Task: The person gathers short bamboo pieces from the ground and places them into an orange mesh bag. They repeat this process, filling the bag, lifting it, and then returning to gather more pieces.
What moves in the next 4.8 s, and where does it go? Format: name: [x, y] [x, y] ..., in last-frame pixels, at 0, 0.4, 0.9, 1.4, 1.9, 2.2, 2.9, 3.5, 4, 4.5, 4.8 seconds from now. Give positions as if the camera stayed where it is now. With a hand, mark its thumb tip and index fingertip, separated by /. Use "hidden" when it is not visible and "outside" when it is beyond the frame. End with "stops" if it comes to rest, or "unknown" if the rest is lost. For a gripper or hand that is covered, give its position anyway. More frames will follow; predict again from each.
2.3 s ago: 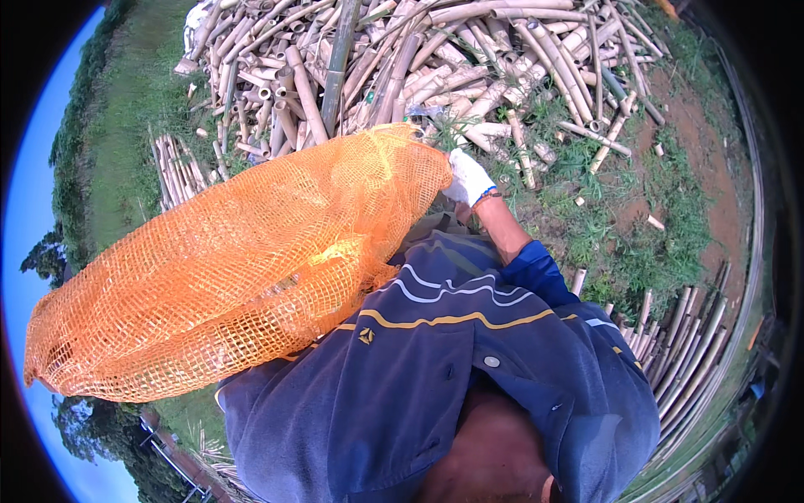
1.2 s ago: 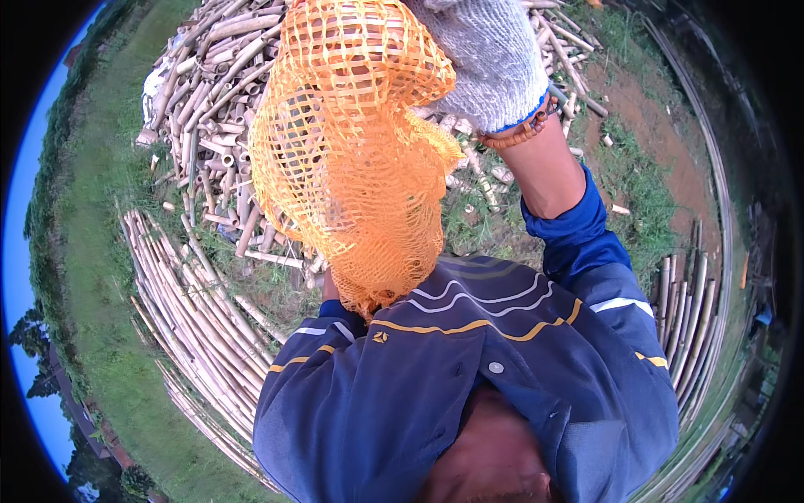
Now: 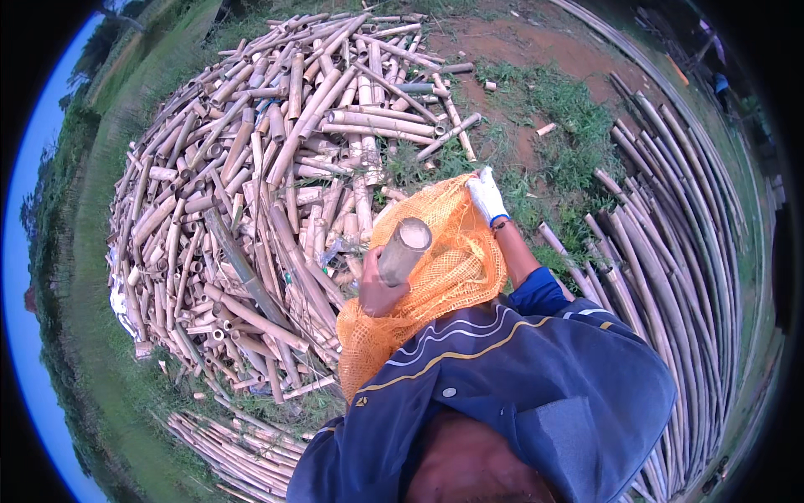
orange mesh bag: [433, 270] [433, 265] [527, 256] [618, 253] [615, 143] [619, 89] [653, 58] [648, 44] [638, 11] outside outside
left hand: [408, 279]/[392, 247] [316, 205]/[306, 200] [540, 217]/[536, 204] [600, 229]/[597, 218] [601, 148]/[606, 142] [609, 74]/[605, 80] [641, 48]/[644, 51] [649, 43]/[653, 48] [632, 5]/[636, 9] outside outside
right hand: [471, 181]/[474, 181] [532, 316]/[534, 316] [567, 265]/[561, 258] [669, 272]/[668, 263] [650, 143]/[647, 139] [644, 88]/[643, 87] [672, 69]/[671, 71] [658, 48]/[657, 51] [650, 13]/[649, 16] outside outside/[646, 1]

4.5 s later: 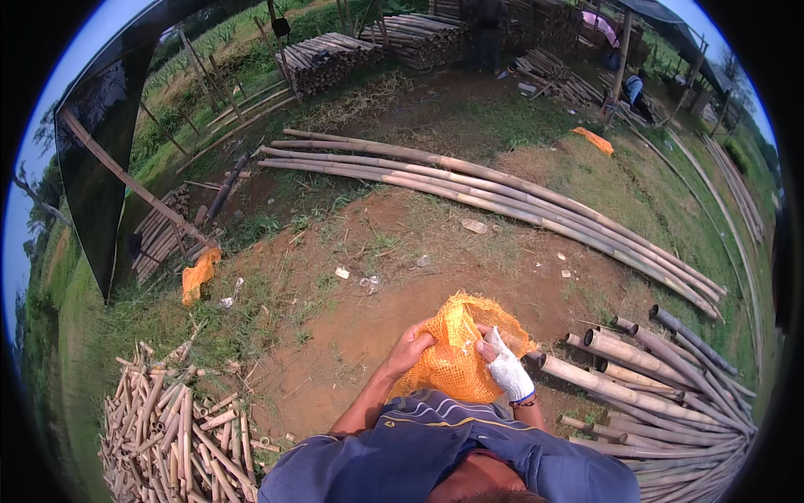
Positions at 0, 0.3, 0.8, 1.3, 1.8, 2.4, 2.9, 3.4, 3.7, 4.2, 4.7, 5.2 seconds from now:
orange mesh bag: [462, 352] [494, 267] [532, 227] [552, 148] [585, 126] [625, 128] [626, 113] [624, 97] [636, 100] [644, 103] [653, 100] [656, 102]
left hand: [437, 339]/[450, 324] [481, 243]/[485, 237] [547, 188]/[543, 200] [545, 130]/[546, 133] [588, 118]/[581, 120] [597, 113]/[596, 110] [606, 103]/[607, 103] [598, 80]/[596, 81] [612, 83]/[609, 84] [629, 89]/[627, 88] [642, 89]/[641, 88] [640, 89]/[639, 89]
right hand: [479, 341]/[475, 325] [542, 234]/[537, 227] [543, 232]/[540, 234] [579, 149]/[578, 151] [607, 141]/[606, 141] [660, 148]/[660, 150] [652, 122]/[652, 123] [660, 122]/[661, 125] [668, 122]/[669, 124] [667, 123]/[667, 125] [673, 115]/[674, 119] [679, 119]/[679, 122]

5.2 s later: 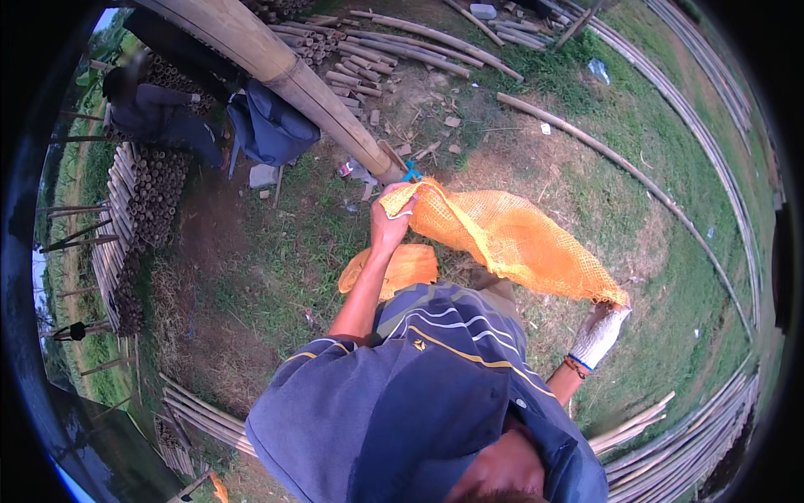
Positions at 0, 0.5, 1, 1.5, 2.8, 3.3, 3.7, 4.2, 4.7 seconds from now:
orange mesh bag: [509, 239] [521, 125] [470, 67] [397, 54] [293, 58] [341, 86] [346, 114] [286, 148] [330, 140]
left hand: [414, 194]/[410, 188] [416, 112]/[408, 109] [372, 61]/[368, 64] [301, 77]/[296, 86] [247, 55]/[235, 59] [360, 86]/[357, 94] [310, 147]/[317, 153] [242, 158]/[236, 164] [360, 126]/[357, 133]
right hand: [617, 298]/[620, 288] [636, 125]/[633, 120] [564, 47]/[564, 44] [448, 5]/[442, 6] [249, 31]/[245, 38] [336, 39]/[334, 43] [323, 84]/[314, 85] [255, 117]/[255, 120] [323, 93]/[318, 95]

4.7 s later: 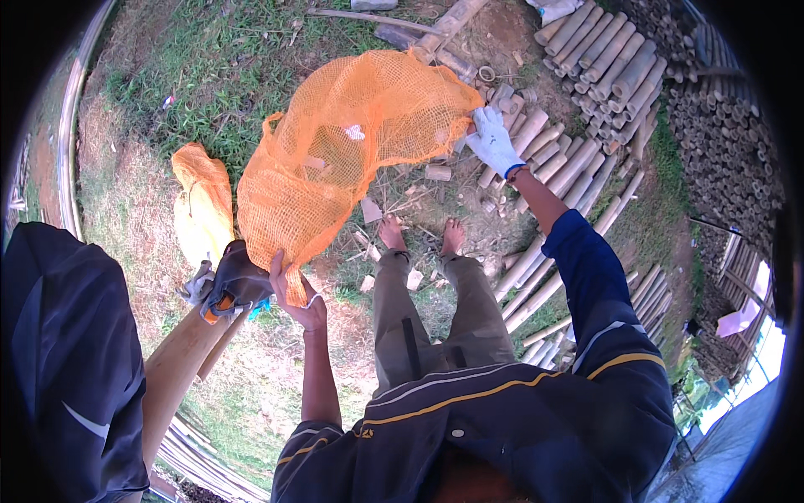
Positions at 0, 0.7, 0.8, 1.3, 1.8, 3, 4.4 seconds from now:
orange mesh bag: [342, 145] [385, 167] [395, 160] [389, 162] [402, 167] [399, 155] [399, 155]
pale smooth bamboo tube: hidden [524, 136] [524, 136] [524, 134] [425, 147] [416, 161] [416, 161]
slim tan bamboo piece: hidden [500, 154] [500, 154] [500, 154] [500, 154] [506, 154] [362, 152]
dark-stained bamboo piece: hidden [524, 154] [524, 154] [524, 154] [524, 154] [521, 162] [366, 160]
left hand: [298, 270]/[289, 257] [355, 248]/[354, 245] [369, 194]/[369, 190] [377, 82]/[370, 72] [394, 96]/[388, 83] [507, 160]/[493, 147] [358, 152]/[337, 144]
right hand: [470, 128]/[470, 116] [456, 205]/[453, 198] [452, 200]/[450, 193] [505, 147]/[529, 145] [421, 178]/[429, 158] [501, 168]/[510, 167] [495, 121]/[510, 119]

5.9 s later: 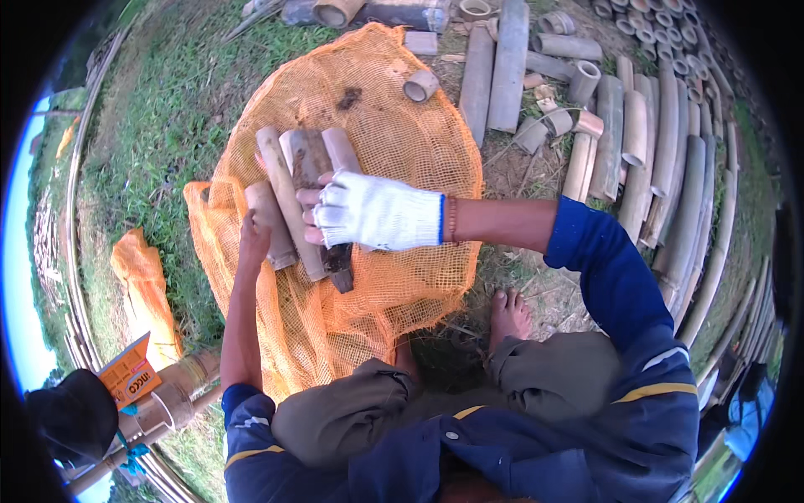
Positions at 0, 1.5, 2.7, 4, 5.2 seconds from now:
blue-grey bamboo piece: [509, 65] [420, 74] [334, 209] [296, 204] [296, 204]
grey bamboo piece: [476, 84] [503, 85] [422, 148] stops
greenish-tan bamboo tube: [608, 136] [608, 136] [656, 170] [317, 189] [321, 187]
long beige bamboo tube: hidden hidden [690, 152] [576, 110] [403, 181]
long grey-brown bamboo tube: hidden hidden hidden [698, 192] [687, 175]
left hand: [262, 228]/[248, 209] [444, 81]/[422, 69] [377, 204]/[372, 168] [314, 198]/[276, 179] [362, 216]/[330, 178]
right hand: [348, 234]/[320, 236] [510, 127]/[521, 111] [644, 192]/[637, 198] [542, 172]/[548, 171] [640, 199]/[660, 201]

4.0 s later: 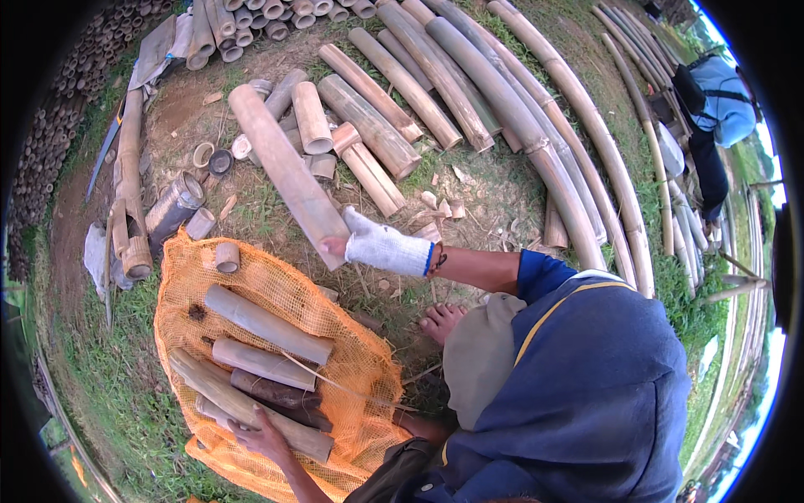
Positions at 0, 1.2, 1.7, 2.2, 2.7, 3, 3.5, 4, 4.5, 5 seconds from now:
greenish-tan bamboo tube: [249, 402] [246, 403] [245, 403] [234, 414] [246, 409] stops
long beige bamboo tube: [289, 176] [269, 359] stops
long grey-brown bamboo tube: [436, 73] [424, 69] [392, 99] [236, 359] [245, 379] stops
wide weathered bamboo piece: [368, 124] [368, 124] [368, 124] [368, 124] [368, 124] [363, 119] [286, 252] [238, 443] [258, 443] [256, 447]
narrow pinkish-tan bamboo piece: [369, 92] [369, 92] [369, 92] [369, 92] [369, 92] [369, 92] [369, 92] [363, 79] [340, 95] [231, 408]
left hand: [255, 408]/[225, 419] [286, 391]/[244, 392] [275, 388]/[236, 394] [249, 395]/[220, 392] [276, 391]/[236, 394] [272, 388]/[234, 389] [296, 374]/[248, 362] [249, 442]/[228, 449] [248, 457]/[244, 473] [238, 476]/[242, 479]
right hand: [320, 249]/[335, 227] [427, 131]/[443, 107] [432, 134]/[433, 115] [297, 380]/[274, 335] [345, 172]/[351, 135] [373, 147]/[398, 122] [326, 284]/[320, 258] [383, 115]/[399, 90] [393, 142]/[399, 120] [304, 414]/[285, 390]

